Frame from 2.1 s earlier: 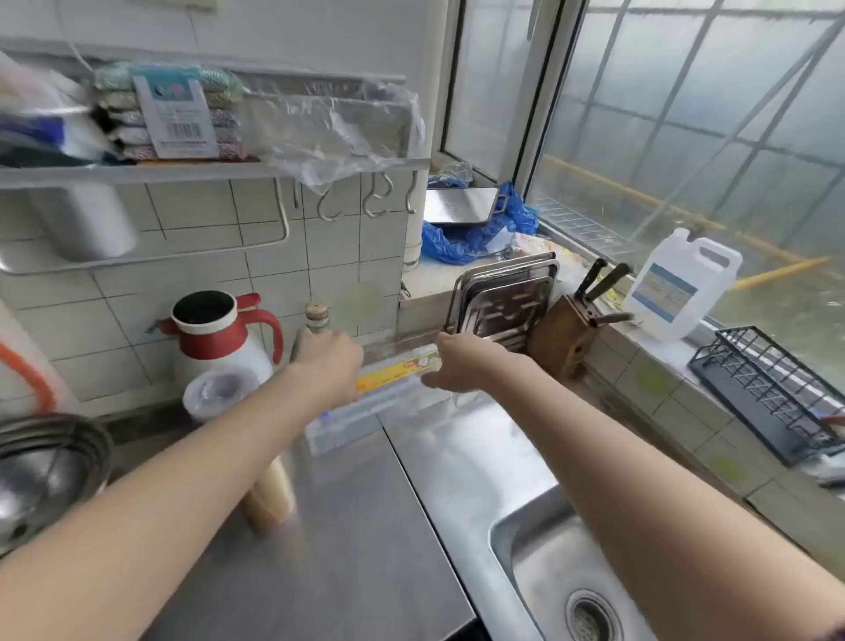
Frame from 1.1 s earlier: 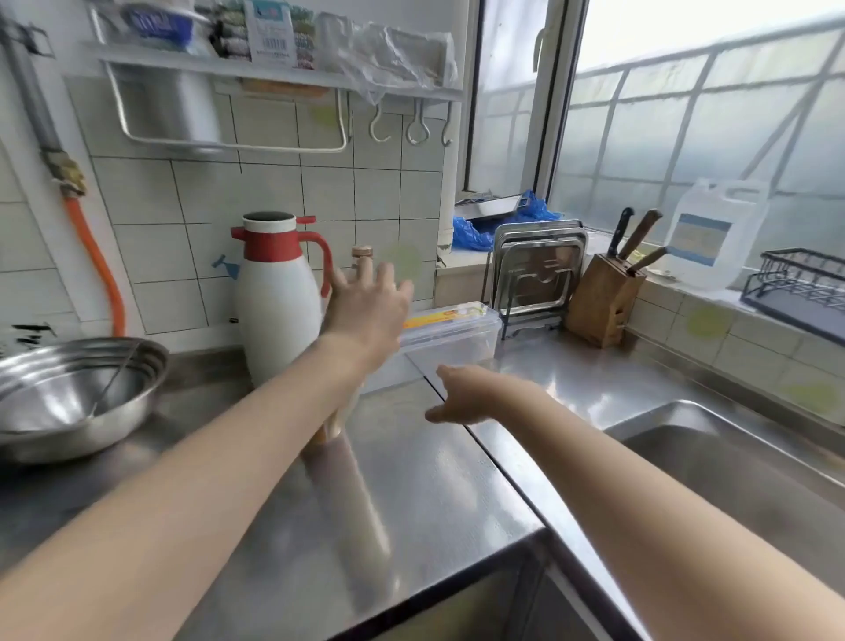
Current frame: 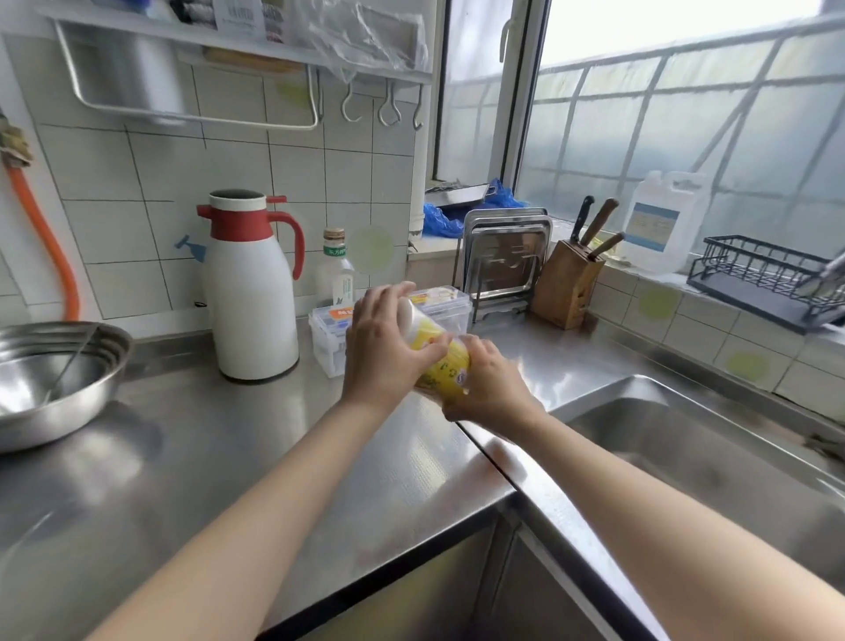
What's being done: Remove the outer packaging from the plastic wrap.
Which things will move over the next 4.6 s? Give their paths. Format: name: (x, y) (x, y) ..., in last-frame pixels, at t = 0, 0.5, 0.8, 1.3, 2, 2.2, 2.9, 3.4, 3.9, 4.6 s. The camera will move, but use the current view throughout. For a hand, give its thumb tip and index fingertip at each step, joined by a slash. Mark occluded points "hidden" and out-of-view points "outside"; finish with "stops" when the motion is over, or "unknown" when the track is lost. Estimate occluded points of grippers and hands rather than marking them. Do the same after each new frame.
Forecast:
roll of plastic wrap: (436, 357) (428, 423) (431, 446) (437, 452) (437, 457) (433, 458) (429, 457) (436, 457) (437, 452) (436, 449)
clear wrapper with yellow paper label: (438, 359) (400, 423) (401, 450) (404, 456) (404, 461) (401, 462) (397, 462) (404, 461) (398, 460) (398, 456)
left hand: (446, 331)/(413, 285) (359, 390)/(330, 379) (355, 417)/(336, 418) (346, 422)/(319, 439) (336, 428)/(359, 438) (339, 433)/(347, 443) (344, 426)/(354, 433) (351, 423)/(343, 439) (307, 444)/(313, 462) (324, 433)/(343, 444)
right hand: (443, 412)/(456, 343) (413, 463)/(406, 396) (419, 484)/(404, 417) (417, 494)/(407, 418) (411, 493)/(408, 418) (411, 496)/(408, 416) (412, 496)/(407, 414) (415, 495)/(407, 416) stops

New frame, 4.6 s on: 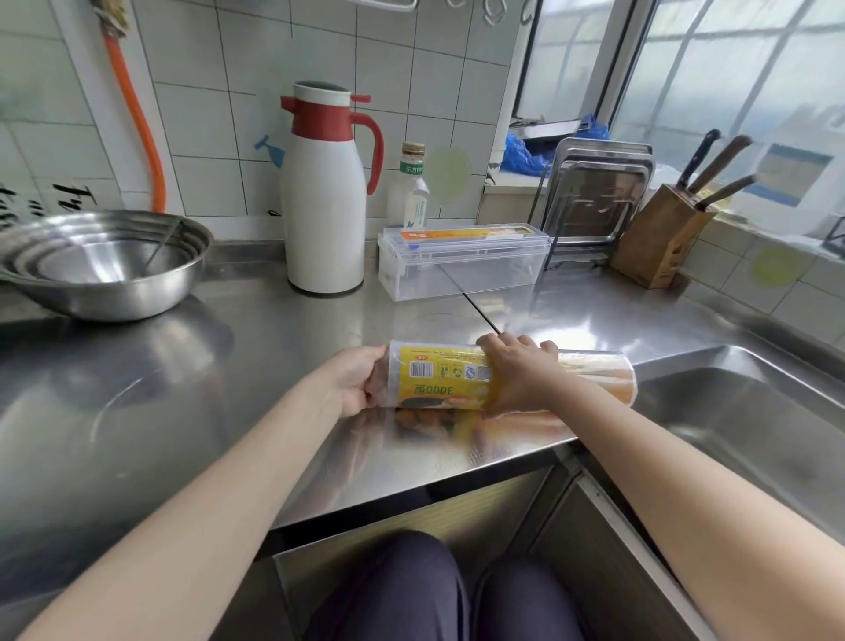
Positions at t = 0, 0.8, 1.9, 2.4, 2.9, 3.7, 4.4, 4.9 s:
clear wrapper with yellow paper label: (470, 377) (470, 379) (471, 375) (468, 368) (467, 360) stops
left hand: (392, 345)/(410, 359) (381, 351)/(374, 359) (385, 388)/(381, 355) (377, 357)/(380, 345) (334, 327)/(339, 332) (348, 340)/(359, 330) (372, 313)/(388, 320) (385, 315)/(380, 365)
right hand: (476, 415)/(475, 342) (475, 417)/(475, 341) (477, 415)/(475, 340) (470, 408)/(479, 343) (468, 397)/(481, 340) stops

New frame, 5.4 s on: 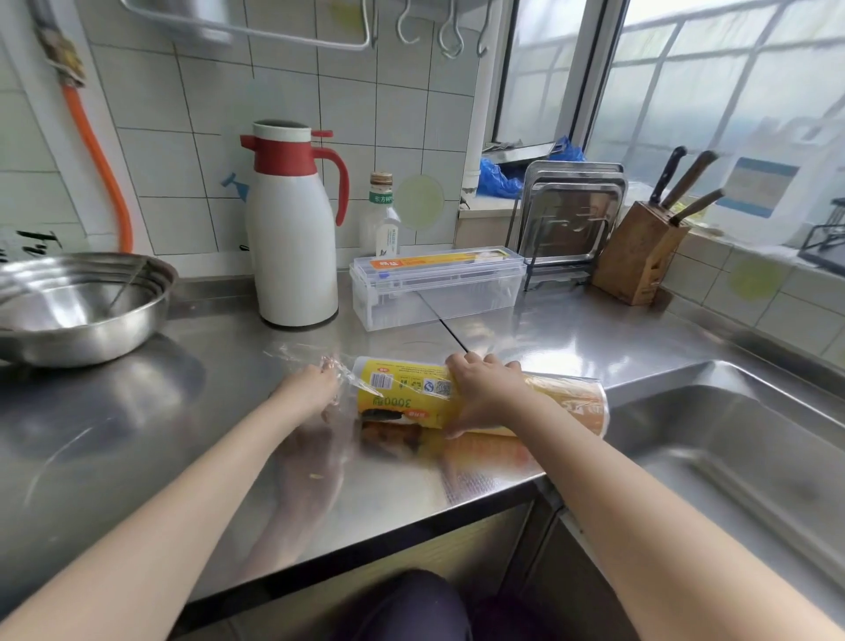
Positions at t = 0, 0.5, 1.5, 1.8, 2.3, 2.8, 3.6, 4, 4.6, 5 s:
roll of plastic wrap: (479, 398) (479, 398) (480, 400) (471, 403) (467, 400) (457, 406) (453, 406) stops
clear wrapper with yellow paper label: (436, 395) (436, 396) (434, 398) (435, 400) (456, 399) stops
left hand: (325, 357)/(323, 385) (329, 403)/(327, 408) (283, 368)/(274, 355) (354, 359)/(355, 332) (526, 431)/(518, 365) (488, 448)/(501, 369) stops
right hand: (440, 437)/(448, 371) (438, 437)/(446, 369) (437, 434)/(446, 364) (439, 427)/(465, 369) (566, 385)/(593, 379) (576, 371)/(564, 406) (604, 393)/(604, 418) (612, 420)/(605, 421) (641, 391)/(631, 377) (615, 431)/(603, 427)

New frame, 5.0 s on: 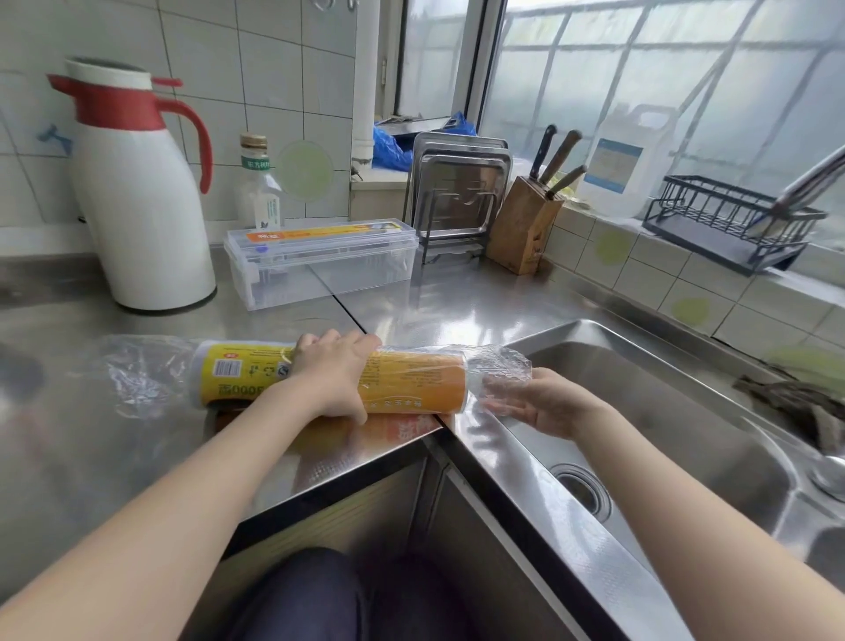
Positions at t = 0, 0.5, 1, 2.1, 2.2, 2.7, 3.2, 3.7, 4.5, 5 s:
roll of plastic wrap: (333, 377) (334, 378) (335, 377) (336, 380) (337, 379) (338, 391) (332, 390) (341, 399) (332, 420) (336, 425)
clear wrapper with yellow paper label: (333, 377) (334, 378) (335, 377) (336, 381) (340, 380) (344, 401) (331, 414) (338, 429) (311, 468) (303, 384)
left hand: (371, 419)/(381, 344) (370, 420)/(380, 345) (389, 421)/(380, 341) (309, 326)/(321, 281) (321, 335)/(335, 302) (323, 428)/(336, 348) (345, 391)/(336, 345) (315, 448)/(304, 383) (240, 355)/(229, 400) (216, 360)/(227, 402)
right hand: (485, 387)/(479, 385) (519, 404)/(517, 392) (525, 342)/(511, 346) (387, 393)/(399, 341) (394, 393)/(405, 348) (389, 428)/(398, 352) (385, 427)/(377, 347) (368, 404)/(364, 355) (324, 471)/(310, 387) (303, 474)/(307, 393)

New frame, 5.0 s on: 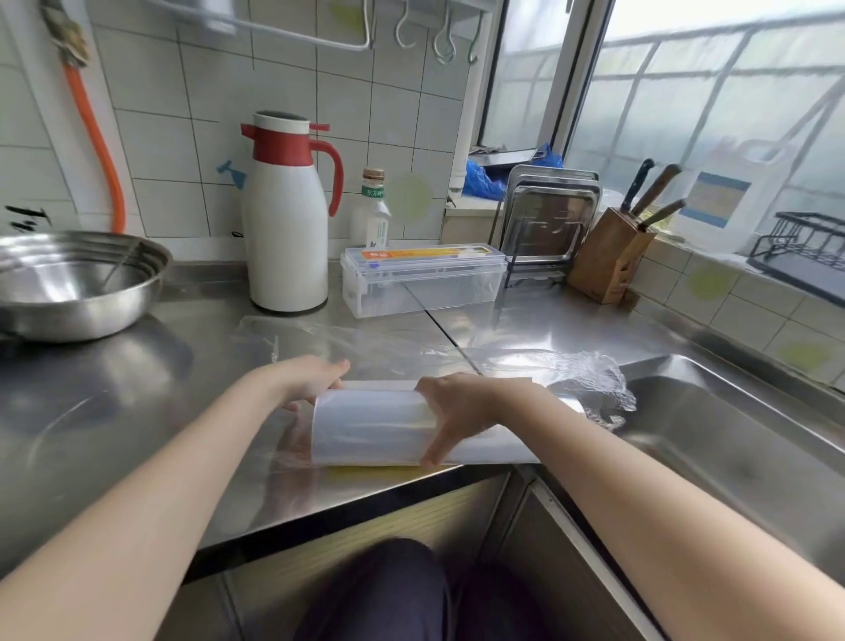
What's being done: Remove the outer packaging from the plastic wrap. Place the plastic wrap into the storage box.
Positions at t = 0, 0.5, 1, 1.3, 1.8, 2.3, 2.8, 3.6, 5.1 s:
roll of plastic wrap: (444, 426) (450, 430) (496, 371) (546, 328) (623, 297) (676, 306) (566, 300) (377, 279) (330, 265)
clear wrapper with yellow paper label: (412, 386) (413, 386) (425, 418) (438, 416) (441, 411) (425, 411) (257, 396) (170, 387) (176, 388)
left hand: (345, 357)/(348, 394) (336, 359)/(329, 399) (345, 388)/(328, 390) (351, 385)/(335, 401) (482, 485)/(474, 401) (462, 432)/(473, 434) (343, 375)/(347, 374) (288, 360)/(276, 331) (296, 357)/(291, 356)
right hand: (418, 464)/(416, 394) (425, 473)/(420, 402) (468, 398)/(475, 325) (524, 351)/(536, 289) (588, 281)/(603, 291) (640, 294)/(665, 269) (535, 291)/(558, 274) (351, 278)/(377, 263) (398, 241)/(383, 256)

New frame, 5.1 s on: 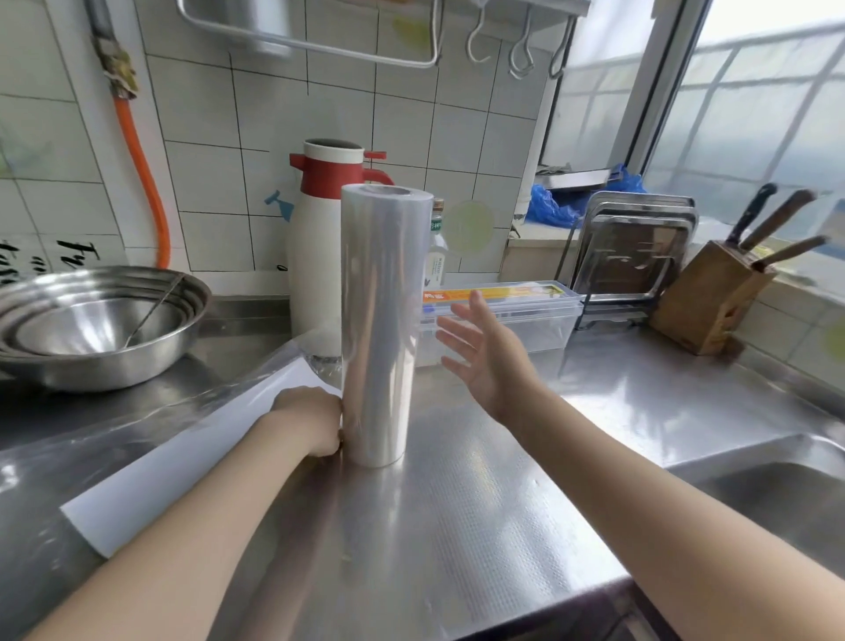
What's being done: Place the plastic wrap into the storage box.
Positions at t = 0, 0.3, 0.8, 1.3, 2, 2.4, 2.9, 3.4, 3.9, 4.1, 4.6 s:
clear wrapper with yellow paper label: (201, 453) (192, 459) (195, 459) (197, 463) (209, 445) (216, 442) stops
clear storage box with orange label: (486, 321) (486, 321) (486, 326) (485, 328) (500, 374) (519, 414) (551, 449) (574, 434) (570, 415) (558, 408) (561, 411)
left hand: (335, 422)/(329, 418) (340, 421)/(320, 424) (338, 417)/(331, 410) (333, 413)/(334, 411) (337, 430)/(329, 430) (350, 444)/(352, 430) (492, 447)/(457, 427) (493, 452)/(488, 387) (463, 400)/(477, 362) (450, 390)/(466, 349) (446, 396)/(463, 348)
right hand: (464, 294)/(443, 309) (479, 321)/(475, 324) (446, 310)/(450, 330) (444, 308)/(447, 336) (511, 370)/(517, 398) (516, 409)/(520, 440) (507, 424)/(503, 449) (599, 458)/(597, 465) (686, 414)/(704, 384) (641, 458)/(660, 379) (685, 457)/(670, 401)

